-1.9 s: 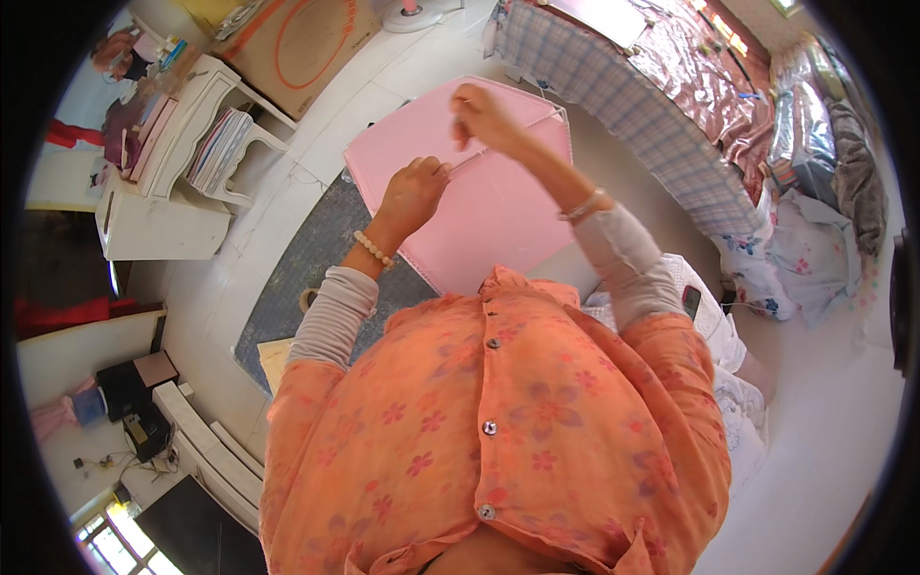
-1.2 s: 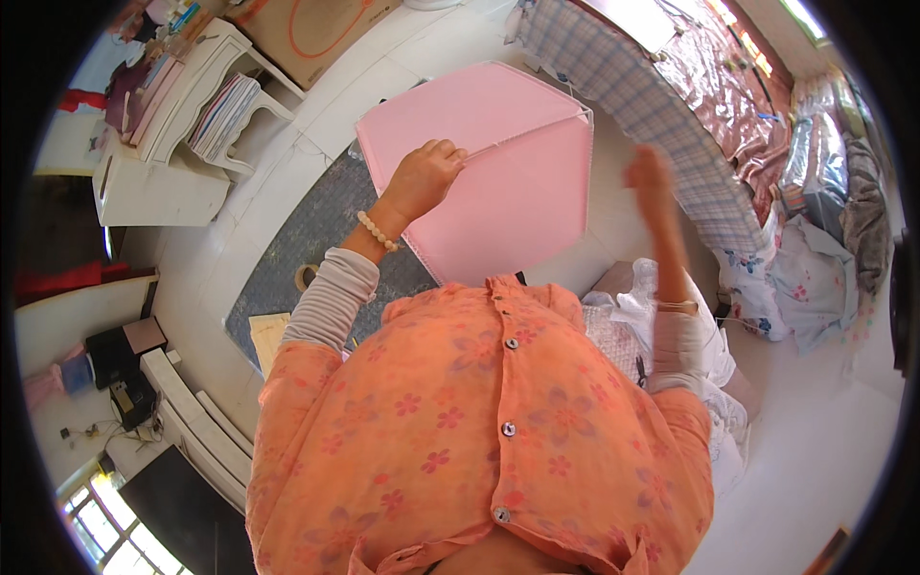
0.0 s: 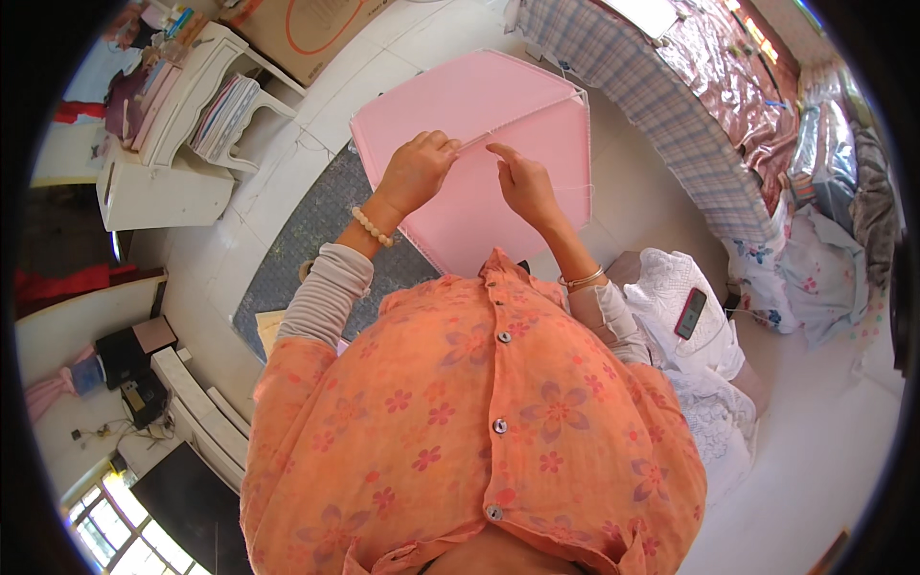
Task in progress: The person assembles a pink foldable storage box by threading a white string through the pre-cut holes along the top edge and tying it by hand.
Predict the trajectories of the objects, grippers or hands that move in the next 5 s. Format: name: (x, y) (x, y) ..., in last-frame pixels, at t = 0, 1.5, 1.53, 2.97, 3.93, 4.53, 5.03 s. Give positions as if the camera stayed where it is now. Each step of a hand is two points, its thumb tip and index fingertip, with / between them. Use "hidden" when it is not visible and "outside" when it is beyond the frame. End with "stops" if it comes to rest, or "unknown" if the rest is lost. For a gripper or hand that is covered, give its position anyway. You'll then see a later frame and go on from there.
white string: (500, 152) (494, 143) (497, 143) (645, 157) (509, 158) (507, 159) (489, 143)
right hand: (502, 163)/(490, 147) (503, 137)/(500, 134) (507, 135)/(505, 132) (847, 190)/(857, 183) (506, 173)/(497, 160) (502, 167)/(499, 159) (492, 144)/(495, 138)

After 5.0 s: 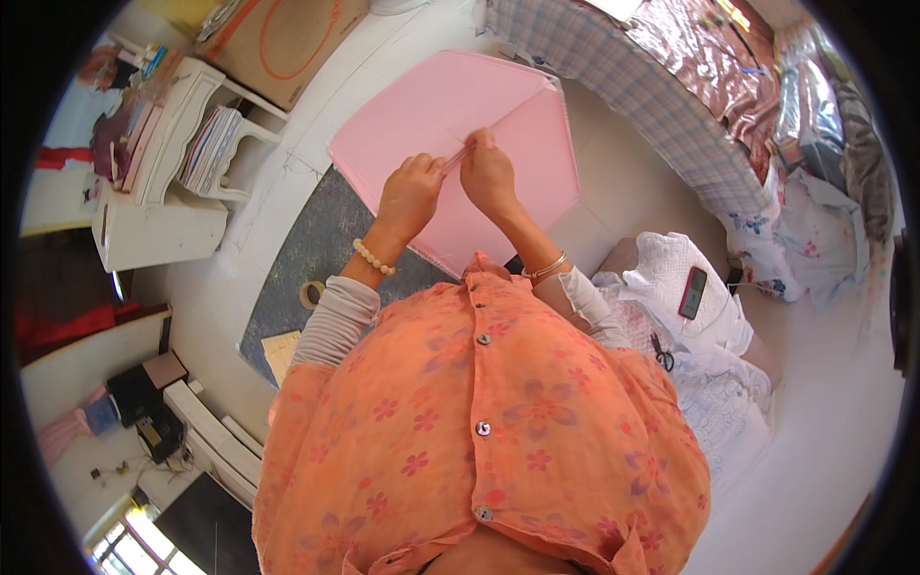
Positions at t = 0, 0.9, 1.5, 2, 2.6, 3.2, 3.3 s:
white string: (466, 147) (479, 171) (610, 97) (504, 151) (462, 142) stops
left hand: (440, 175)/(443, 162) (456, 184)/(455, 171) (426, 154)/(425, 144) (421, 149)/(422, 137) (425, 153)/(425, 141) stops
right hand: (469, 147)/(471, 141) (474, 149)/(472, 148) (782, 111)/(780, 99) (557, 138)/(551, 126) (465, 151)/(457, 140) (462, 140)/(457, 134) (462, 139)/(458, 133)

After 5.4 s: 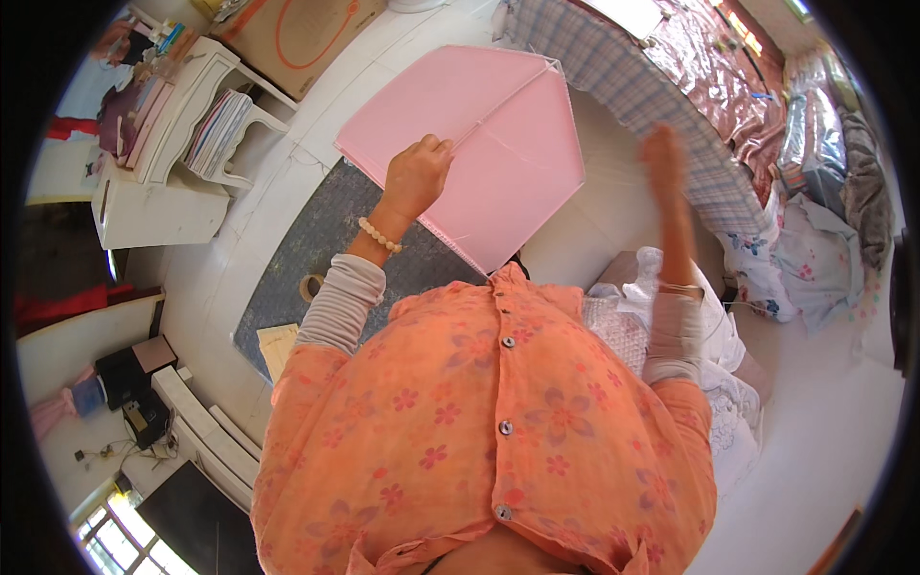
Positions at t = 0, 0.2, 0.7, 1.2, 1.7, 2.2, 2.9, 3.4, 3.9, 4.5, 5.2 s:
white string: (525, 172) (498, 152) (493, 153) (491, 149) (488, 143) (509, 172) (620, 99) (511, 150) (491, 150) (491, 147) (486, 141)
right hand: (652, 143)/(648, 133) (511, 161)/(501, 152) (501, 156)/(488, 142) (497, 150)/(488, 140) (488, 136)/(491, 133) (484, 122)/(483, 119) (798, 90)/(793, 75) (537, 152)/(527, 145) (497, 156)/(487, 144) (494, 150)/(487, 142) (490, 144)/(486, 136)

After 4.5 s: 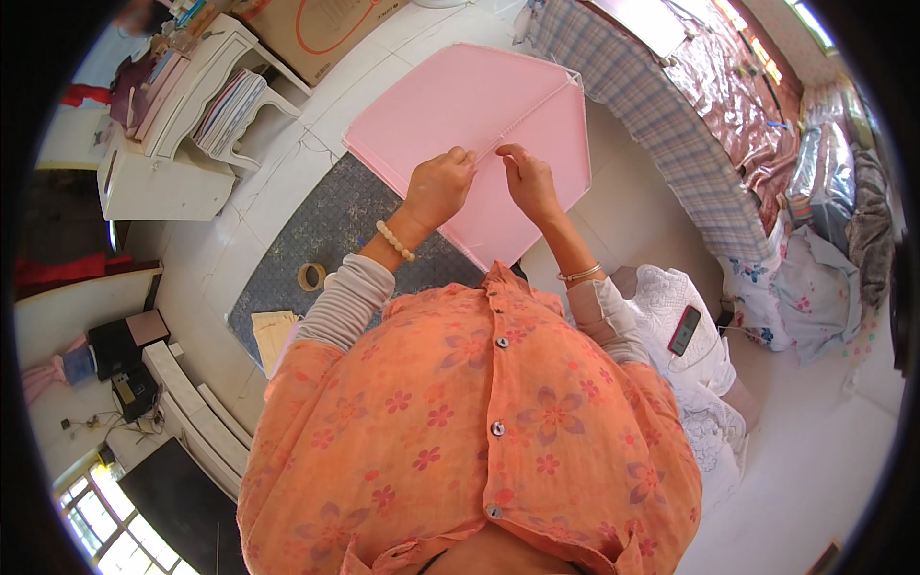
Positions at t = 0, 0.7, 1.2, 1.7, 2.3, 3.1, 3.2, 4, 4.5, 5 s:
white string: (503, 154) (498, 147) (504, 164) (510, 168) (491, 144) (490, 142) (490, 142) (483, 138) (505, 171) (507, 169)
right hand: (506, 157)/(499, 148) (502, 151)/(499, 142) (498, 148)/(499, 150) (512, 157)/(508, 158) (498, 151)/(490, 146) (500, 154)/(489, 144) (499, 152)/(488, 142) (489, 135)/(487, 133) (479, 123)/(481, 123) (488, 128)/(491, 129)

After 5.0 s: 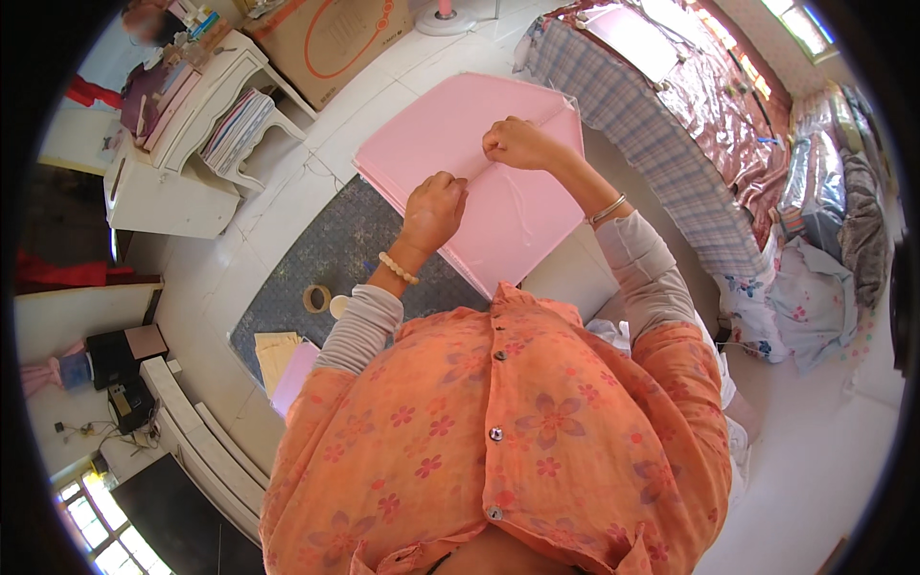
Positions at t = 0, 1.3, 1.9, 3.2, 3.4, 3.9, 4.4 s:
white string: (513, 194) (516, 180) (506, 178) (517, 202) (514, 197) (640, 129) (507, 164)
right hand: (495, 155)/(498, 155) (529, 190)/(520, 181) (512, 188)/(502, 176) (500, 148)/(496, 148) (478, 147)/(483, 146) (810, 115)/(806, 126) (518, 181)/(511, 173)

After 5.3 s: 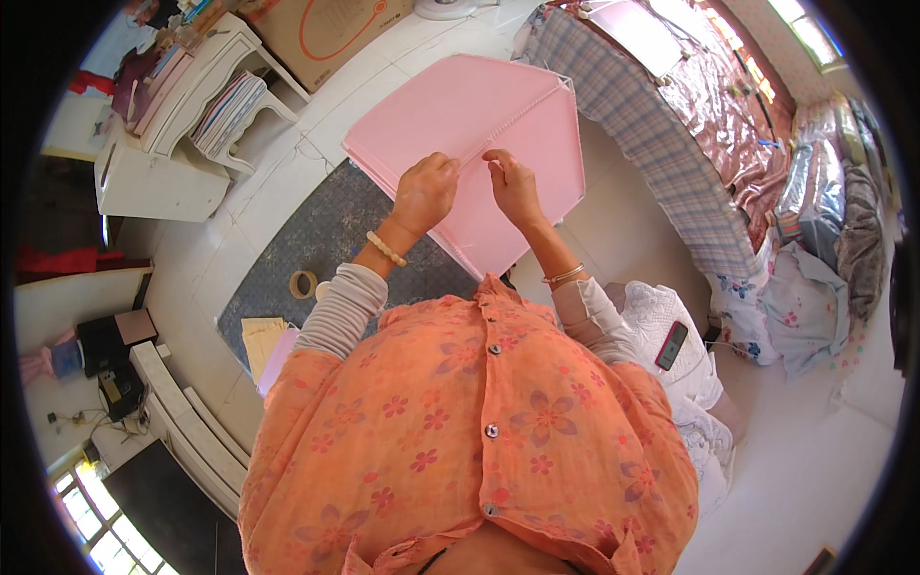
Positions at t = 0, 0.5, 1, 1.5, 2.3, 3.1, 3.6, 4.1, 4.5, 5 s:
white string: (489, 158) (486, 150) (507, 191) (499, 155) (494, 158) (491, 156) (487, 156) (480, 146) (506, 184) (596, 95)
right hand: (492, 162)/(487, 155) (490, 150)/(490, 149) (485, 140)/(487, 139) (519, 91)/(513, 95) (501, 169)/(493, 159) (497, 166)/(488, 154) (489, 155)/(487, 155) (484, 149)/(488, 140) (478, 137)/(482, 139) (733, 54)/(736, 61)

